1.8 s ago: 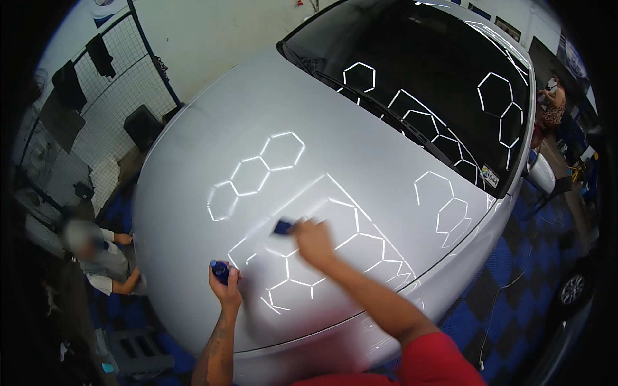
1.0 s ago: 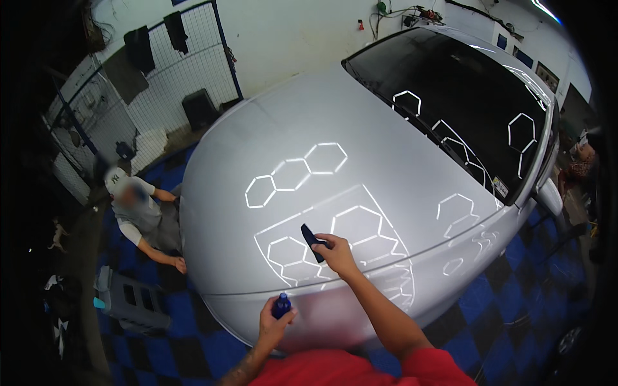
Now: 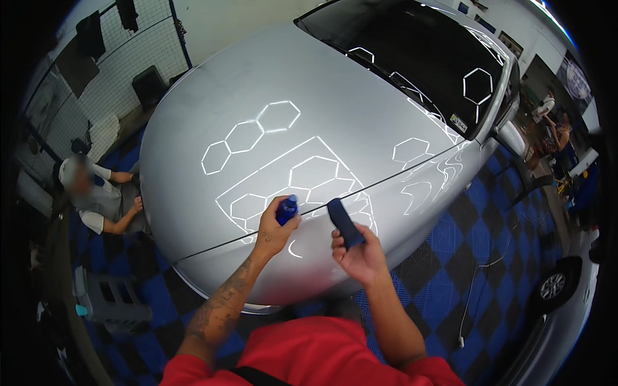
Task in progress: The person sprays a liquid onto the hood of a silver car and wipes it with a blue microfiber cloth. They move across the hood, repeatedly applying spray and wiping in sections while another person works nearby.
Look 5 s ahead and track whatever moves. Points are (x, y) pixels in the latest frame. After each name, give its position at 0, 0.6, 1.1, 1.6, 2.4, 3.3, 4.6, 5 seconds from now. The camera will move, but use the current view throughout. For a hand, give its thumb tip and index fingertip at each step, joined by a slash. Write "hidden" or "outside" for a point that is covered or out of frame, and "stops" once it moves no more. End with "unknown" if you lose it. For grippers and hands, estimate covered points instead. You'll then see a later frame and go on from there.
small blue bottle: (287, 210) (262, 208) (260, 216) (274, 225) (255, 216) (252, 212) (248, 209) (245, 209)
dark blue microfiber applicator cloth: (345, 223) (363, 170) (453, 137) (363, 79) (394, 89) (356, 115) (423, 126) (316, 192)
left hand: (297, 217)/(294, 202) (271, 202)/(266, 201) (268, 211)/(263, 210) (283, 219)/(274, 217) (265, 209)/(258, 209) (259, 205)/(254, 207) (255, 203)/(252, 204) (252, 202)/(249, 204)
right hand: (353, 222)/(338, 222) (372, 180)/(369, 171) (451, 141)/(454, 140) (366, 87)/(368, 85) (391, 96)/(393, 91) (359, 122)/(360, 122) (420, 132)/(420, 135) (329, 198)/(323, 194)

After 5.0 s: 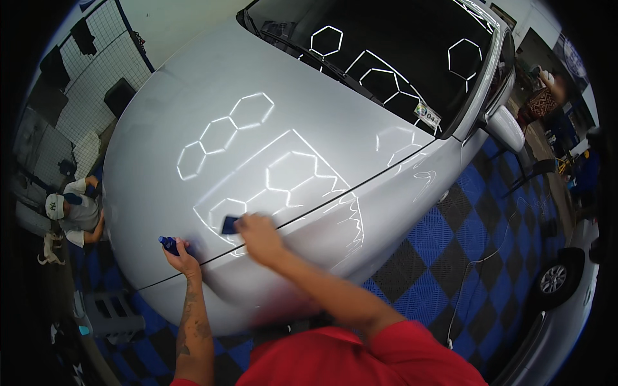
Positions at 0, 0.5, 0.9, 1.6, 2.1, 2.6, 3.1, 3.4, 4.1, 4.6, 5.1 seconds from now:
small blue bottle: (171, 245) (170, 246) (170, 248) (180, 249) (160, 270) (165, 310) (170, 314) (138, 309) (115, 289) (117, 291) (108, 269)
dark blue microfiber applicator cloth: (232, 226) (321, 167) (363, 143) (236, 218) (210, 241) (265, 209) (205, 283) (157, 307) (141, 305) (286, 202) (198, 258)
left hand: (176, 238)/(175, 239) (175, 239)/(174, 240) (176, 241)/(175, 242) (188, 244)/(185, 243) (167, 268)/(164, 264) (173, 308)/(168, 304) (178, 318)/(171, 304) (140, 314)/(136, 302) (118, 294)/(114, 286) (122, 297)/(119, 287) (112, 276)/(111, 267)
right hand: (246, 231)/(241, 225) (324, 179)/(327, 181) (374, 157)/(372, 154) (245, 222)/(247, 219) (223, 249)/(218, 239) (270, 223)/(272, 212) (208, 287)/(207, 284) (160, 309)/(158, 306) (145, 309)/(140, 302) (283, 213)/(294, 202) (199, 271)/(201, 262)

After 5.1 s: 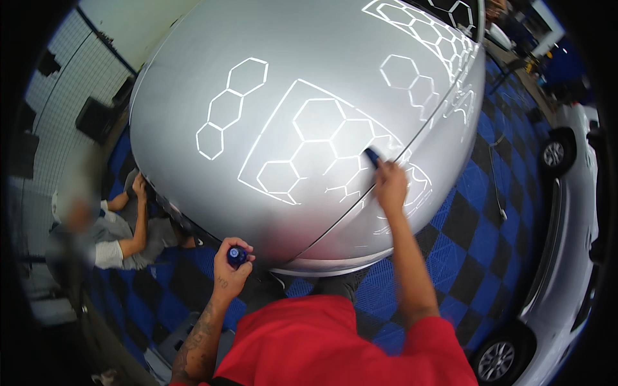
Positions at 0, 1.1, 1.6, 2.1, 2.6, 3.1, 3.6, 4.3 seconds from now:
small blue bottle: (237, 256) (220, 264) (204, 250) (206, 266) (204, 262) (200, 247) (207, 235) (215, 217)
dark blue microfiber applicator cloth: (373, 158) (395, 98) (301, 203) (324, 145) (348, 60) (286, 132) (232, 183) (255, 109)
left hand: (247, 263)/(244, 246) (232, 272)/(229, 255) (214, 258)/(212, 243) (215, 272)/(211, 257) (214, 269)/(209, 253) (209, 252)/(204, 237) (216, 239)/(212, 224) (223, 219)/(220, 207)
right hand: (380, 171)/(379, 160) (399, 107)/(398, 98) (316, 214)/(309, 202) (329, 157)/(334, 162) (353, 67)/(351, 63) (298, 138)/(296, 136) (244, 179)/(242, 178) (263, 111)/(266, 112)

